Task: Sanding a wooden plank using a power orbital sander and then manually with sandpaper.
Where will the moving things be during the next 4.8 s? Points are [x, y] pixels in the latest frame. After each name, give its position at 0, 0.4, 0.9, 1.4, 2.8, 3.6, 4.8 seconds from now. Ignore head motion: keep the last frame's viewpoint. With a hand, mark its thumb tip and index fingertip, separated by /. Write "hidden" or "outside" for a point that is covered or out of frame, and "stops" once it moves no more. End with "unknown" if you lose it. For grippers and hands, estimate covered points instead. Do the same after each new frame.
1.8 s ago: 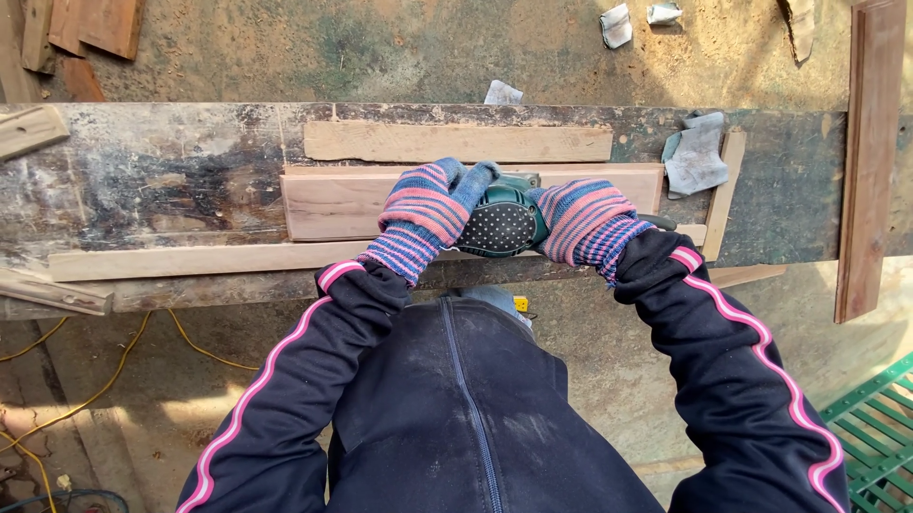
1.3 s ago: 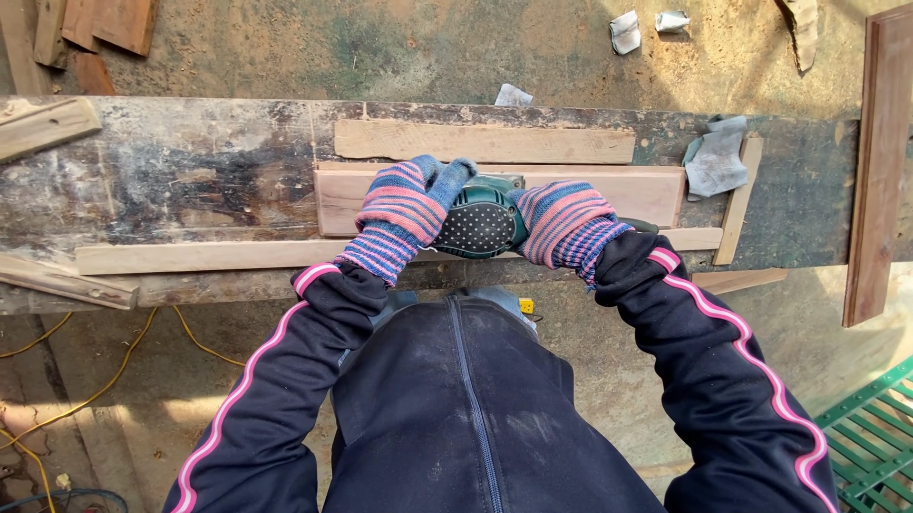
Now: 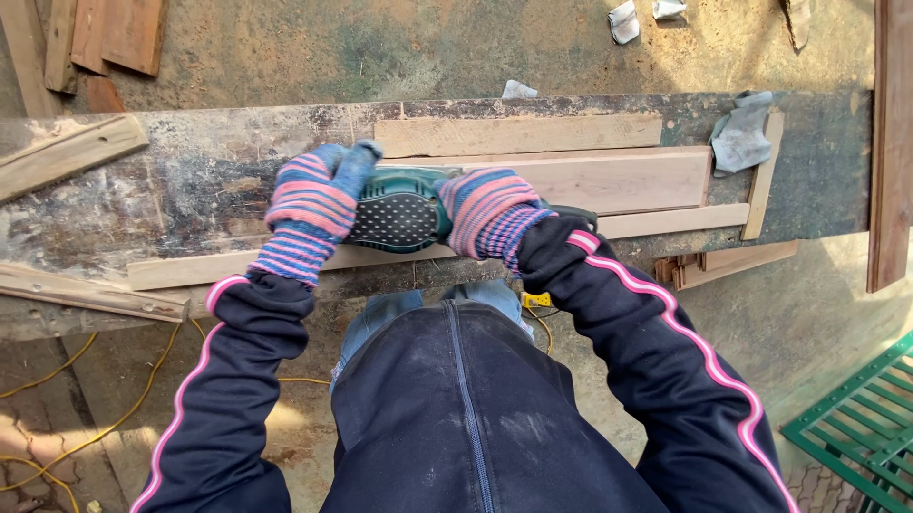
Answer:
green power orbital sander: [401, 214] [289, 186] [563, 190] [854, 301] [540, 221] [557, 208] [523, 206]
wide pale wooden plank: [531, 187] [531, 187] [531, 187] [578, 178] [253, 202] stops
left hand: [369, 152]/[353, 171] [226, 105]/[233, 119] [389, 16]/outside [597, 184]/[592, 131] [473, 164]/[462, 124] [568, 186]/[547, 171] [533, 187]/[523, 177]
right hand: [451, 228]/[453, 207] [369, 218]/[369, 201] [595, 256]/[599, 233] [777, 337]/[783, 288] [571, 260]/[579, 225] [585, 226]/[601, 208] [543, 227]/[546, 201]

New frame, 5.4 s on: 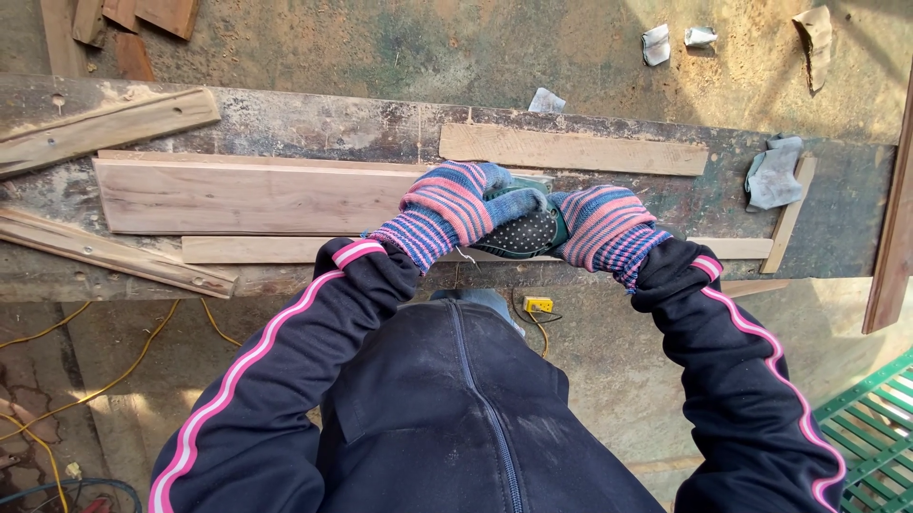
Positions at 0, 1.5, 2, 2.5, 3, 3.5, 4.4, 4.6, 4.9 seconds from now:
green power orbital sander: [521, 225] [438, 231] [406, 217] [378, 210] [331, 203] [216, 190] [542, 212] [574, 213] [575, 213]
left hand: [535, 205]/[518, 197] [440, 212]/[434, 201] [402, 195]/[400, 187] [372, 179]/[373, 175] [312, 160]/[320, 159] [157, 131]/[174, 129] [545, 167]/[526, 161] [584, 170]/[554, 162] [593, 171]/[552, 171]
right hand: [554, 248]/[550, 222] [467, 249]/[479, 229] [446, 235]/[452, 219] [439, 235]/[447, 217] [398, 225]/[407, 215] [298, 219]/[311, 212] [573, 244]/[576, 218] [600, 239]/[601, 211] [596, 236]/[604, 215]

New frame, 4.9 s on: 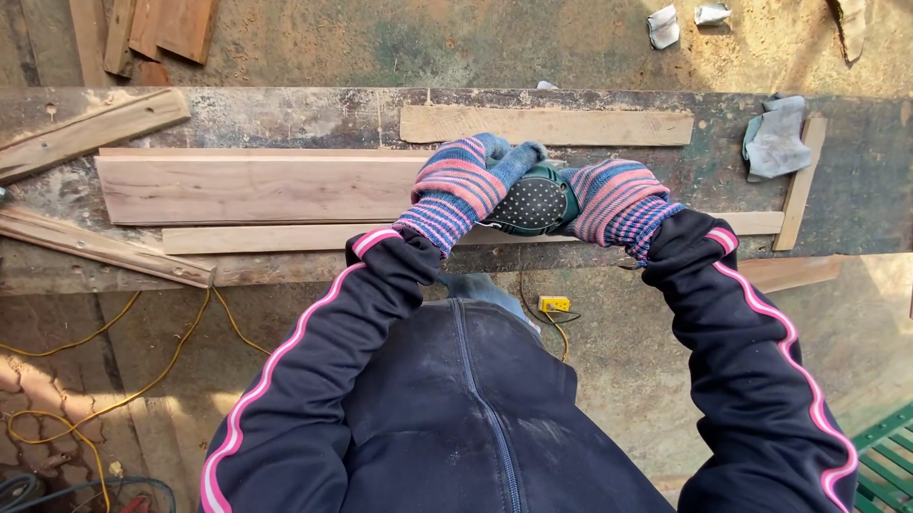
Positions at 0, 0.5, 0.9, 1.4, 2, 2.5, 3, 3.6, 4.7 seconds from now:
green power orbital sander: [535, 200] [507, 202] [494, 204] [465, 210] [413, 221] [378, 213] [324, 197] [248, 191] [530, 206]
left hand: [539, 153]/[509, 160] [506, 153]/[483, 159] [489, 153]/[468, 163] [455, 160]/[442, 168] [400, 169]/[390, 173] [358, 154]/[353, 159] [295, 131]/[296, 136] [202, 125]/[211, 129] [519, 159]/[509, 158]
right hand: [561, 222]/[571, 200] [540, 225]/[550, 205] [524, 225]/[538, 203] [501, 230]/[510, 212] [452, 244]/[464, 226] [431, 235]/[440, 218] [381, 223]/[388, 207] [312, 206]/[327, 201] [571, 241]/[577, 215]

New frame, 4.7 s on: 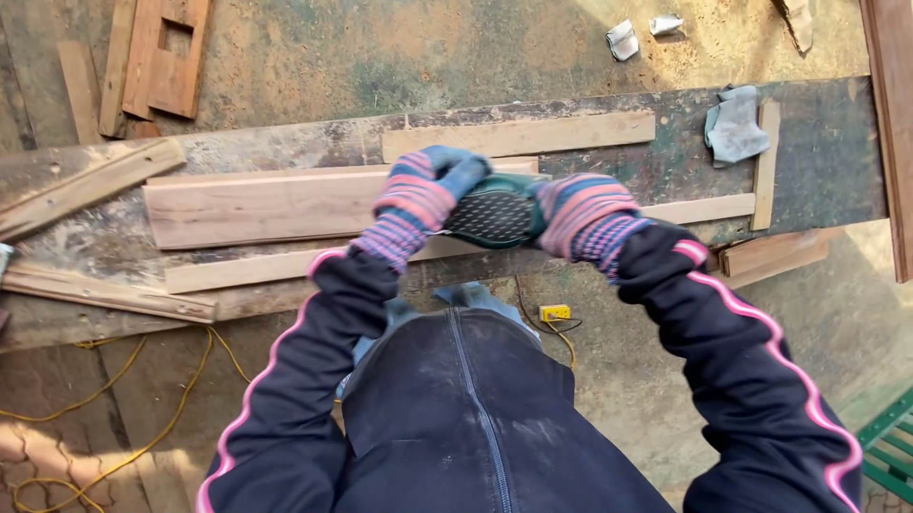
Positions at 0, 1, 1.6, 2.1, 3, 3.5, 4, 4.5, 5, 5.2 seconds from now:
green power orbital sander: [498, 211] [552, 208] [534, 214] [504, 223] [419, 236] [389, 236] [345, 238] [314, 228] [185, 246] [210, 250]
left hand: [481, 168]/[474, 169] [548, 162]/[522, 175] [527, 170]/[506, 176] [492, 190]/[486, 185] [393, 193]/[390, 196] [360, 192]/[361, 192] [310, 191]/[316, 191] [260, 189]/[268, 188] [135, 181]/[146, 186] [132, 180]/[144, 178]
right hand: [540, 239]/[544, 215] [580, 228]/[589, 207] [567, 232]/[571, 211] [537, 236]/[541, 217] [463, 250]/[471, 240] [443, 250]/[450, 233] [401, 255]/[406, 241] [372, 240]/[383, 229] [273, 258]/[271, 248] [303, 263]/[301, 252]

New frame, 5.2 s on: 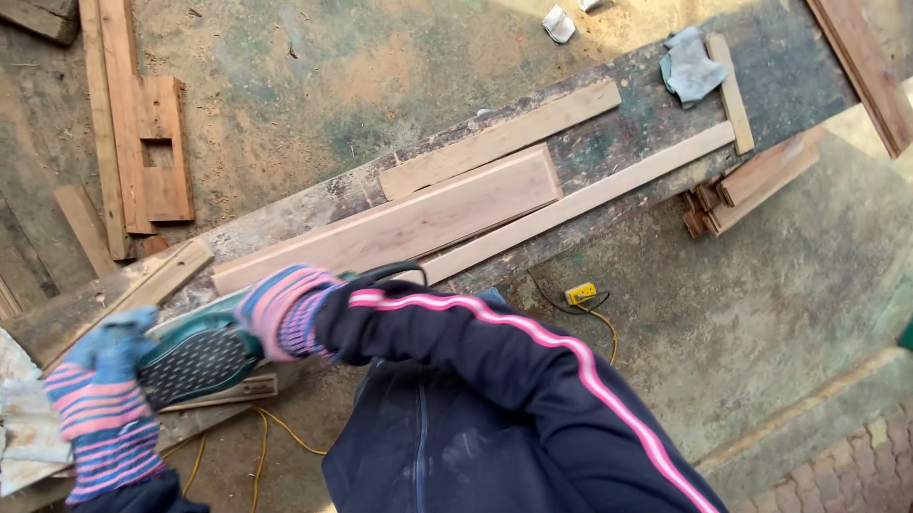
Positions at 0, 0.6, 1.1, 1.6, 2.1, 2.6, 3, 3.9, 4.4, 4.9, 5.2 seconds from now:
green power orbital sander: [200, 356] [557, 188] [567, 193] [554, 204] [514, 228] [471, 252] [443, 265] [363, 294] [227, 337] [407, 272] [690, 146]
wide pale wooden plank: [392, 232] [392, 232] [392, 232] [392, 232] [392, 232] [392, 232] [392, 232] [392, 232] [392, 232] [392, 232] [449, 236]
left hand: [112, 317]/[123, 312] [533, 161]/[519, 168] [549, 153]/[515, 158] [533, 166]/[504, 173] [489, 193]/[471, 199] [436, 219]/[427, 224] [404, 233]/[396, 237] [322, 260]/[321, 260] [183, 289]/[187, 289] [355, 231]/[355, 205] [436, 227]/[387, 187]
right hand: [284, 337]/[280, 328] [598, 197]/[596, 179] [594, 204]/[581, 183] [586, 211]/[572, 191] [541, 238]/[534, 216] [504, 260]/[507, 233] [479, 269]/[484, 244] [414, 291]/[414, 274] [314, 287]/[325, 277] [474, 307]/[464, 275] [704, 202]/[709, 183]

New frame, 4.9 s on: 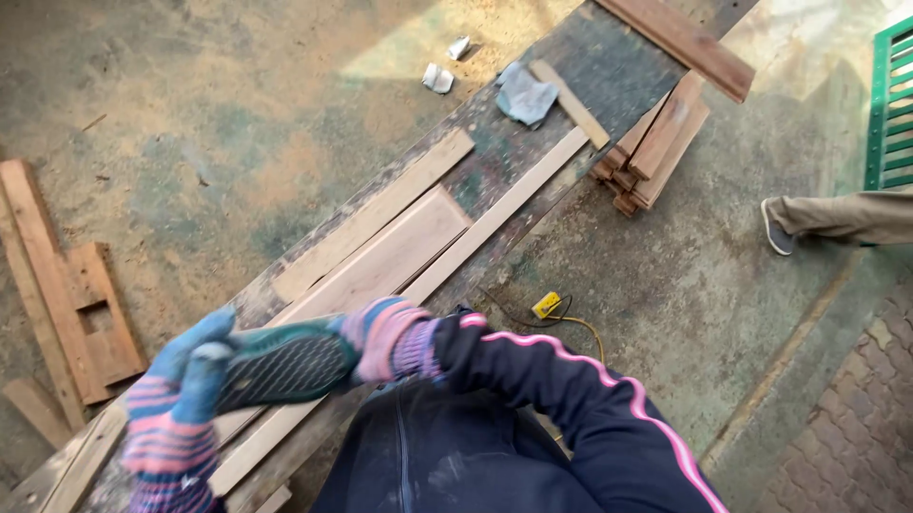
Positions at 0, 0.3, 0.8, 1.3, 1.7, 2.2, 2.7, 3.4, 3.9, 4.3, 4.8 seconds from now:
green power orbital sander: [285, 365] [521, 155] [635, 59] [637, 72] stops
wide pale wooden plank: [342, 299] [344, 304] [350, 305] [364, 323] [348, 349] [300, 358] [314, 356] [334, 371] stops
crumpled gray-blue sandpaper: [525, 95] [525, 95] [525, 95] [530, 74] [524, 98] [386, 267] [363, 367] [312, 349] [329, 255] [319, 293] [293, 241]
left hand: [210, 349]/[214, 320] [320, 305]/[264, 282] [321, 356]/[254, 321] [314, 365]/[273, 360] [305, 424]/[287, 431] [289, 438]/[221, 443] [376, 373]/[369, 358] [321, 422]/[268, 422] [327, 422]/[279, 413] [328, 419]/[279, 412] [335, 418]/[282, 413]
right hand: [352, 380]/[343, 348] [546, 204]/[551, 183] [634, 79]/[639, 84] [549, 106]/[529, 88] [532, 119]/[529, 104] [427, 263]/[396, 238] [409, 349]/[391, 343] [348, 345]/[329, 342] [371, 268]/[344, 259] [358, 296]/[331, 296] [325, 257]/[306, 256]

